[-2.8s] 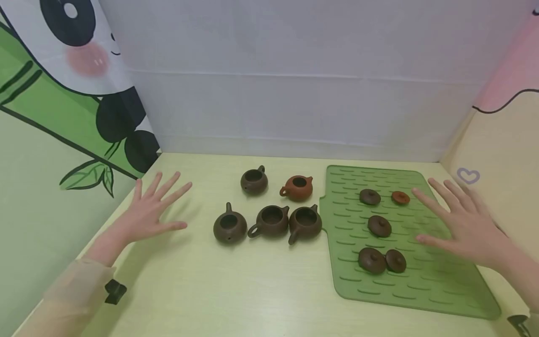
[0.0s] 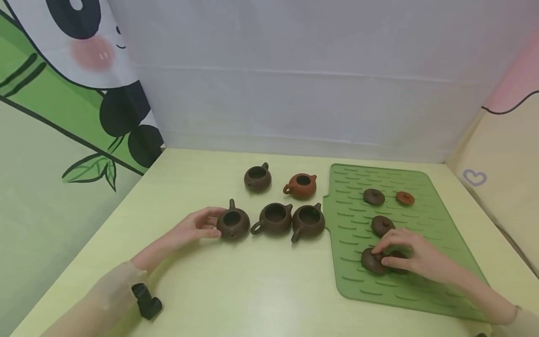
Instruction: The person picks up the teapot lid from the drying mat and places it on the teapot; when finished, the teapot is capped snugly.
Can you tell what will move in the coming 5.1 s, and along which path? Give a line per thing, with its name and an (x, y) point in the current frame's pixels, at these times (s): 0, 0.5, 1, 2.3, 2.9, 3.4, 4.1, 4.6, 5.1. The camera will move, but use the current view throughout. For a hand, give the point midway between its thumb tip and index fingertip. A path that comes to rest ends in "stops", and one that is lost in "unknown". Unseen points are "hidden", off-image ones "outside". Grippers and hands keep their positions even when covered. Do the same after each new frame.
large dark brown teapot lid: (374, 260) (372, 259) (345, 247) (257, 200) (241, 195) (232, 202) (229, 210) (236, 207) (252, 202)
right hand: (368, 257) (365, 255) (338, 242) (253, 196) (236, 191) (228, 199) (224, 205) (232, 204) (247, 199)

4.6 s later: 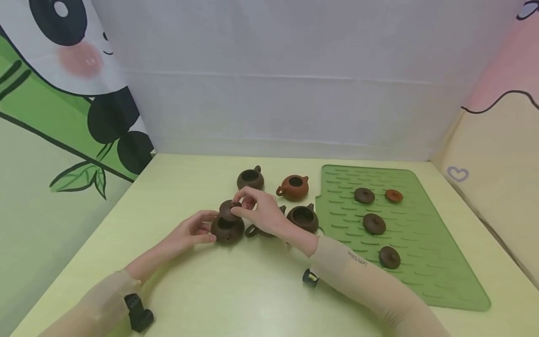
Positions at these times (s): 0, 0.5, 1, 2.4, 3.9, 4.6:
large dark brown teapot lid: (230, 211) (246, 205) (268, 210) (351, 245) (353, 253) (353, 253)
small dark brown teapot lid: (389, 257) (389, 257) (389, 257) hidden (389, 258) (385, 247)
right hand: (226, 207) (241, 202) (264, 206) (345, 243) (383, 259) (378, 246)

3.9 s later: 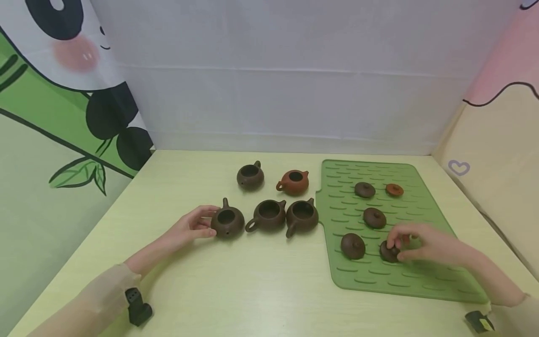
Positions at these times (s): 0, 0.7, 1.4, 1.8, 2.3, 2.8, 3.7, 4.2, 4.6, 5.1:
small dark brown teapot lid: (389, 251) (385, 240) (342, 223) (308, 214) (267, 205) (238, 198) (226, 211) (226, 216) stops
right hand: (383, 252) (378, 239) (336, 222) (304, 215) (263, 204) (234, 198) (221, 208) (219, 213) stops

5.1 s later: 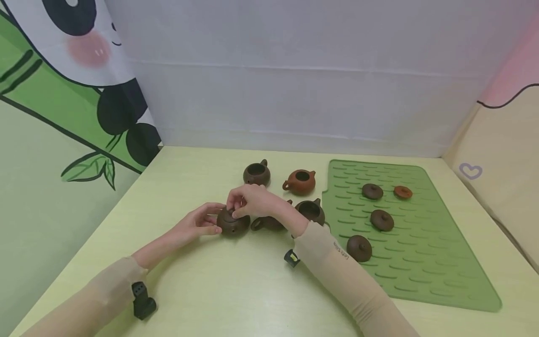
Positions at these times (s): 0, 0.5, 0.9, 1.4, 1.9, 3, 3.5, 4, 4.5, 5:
large dark brown teapot lid: (360, 248) (360, 248) (360, 248) (360, 248) (360, 248) (360, 248) (360, 248) (360, 248) (359, 247) (349, 243)
left hand: (218, 216) (218, 216) (219, 216) (217, 215) (225, 196) (258, 203) stops
right hand: (225, 213) (226, 212) (240, 204) (261, 188) (295, 188) (347, 229) (359, 246) (357, 248) (353, 244) (345, 239)

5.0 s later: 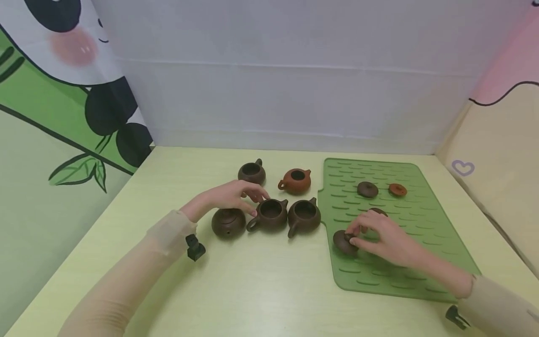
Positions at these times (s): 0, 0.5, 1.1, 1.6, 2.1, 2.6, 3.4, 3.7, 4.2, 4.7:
large dark brown teapot lid: (345, 242) (323, 228) (293, 211) (278, 206) (271, 207) stops
right hand: (341, 238) (319, 225) (289, 206) (273, 201) (267, 204) (266, 202) (265, 206) (266, 206) (279, 204) (316, 184)

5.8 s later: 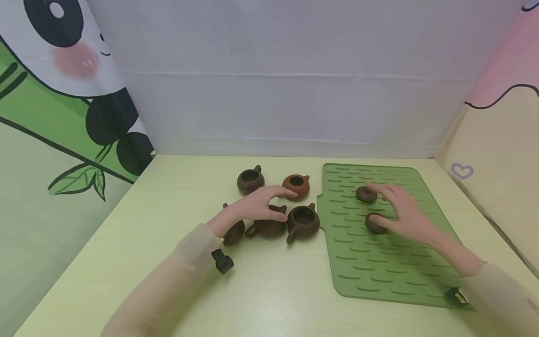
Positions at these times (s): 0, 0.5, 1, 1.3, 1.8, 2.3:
medium dark brown teapot lid: (376, 224) (376, 224) (376, 223) (376, 223) (372, 220) (355, 212)
right hand: (359, 200) (366, 217) (369, 220) (370, 222) (366, 218) (350, 211)

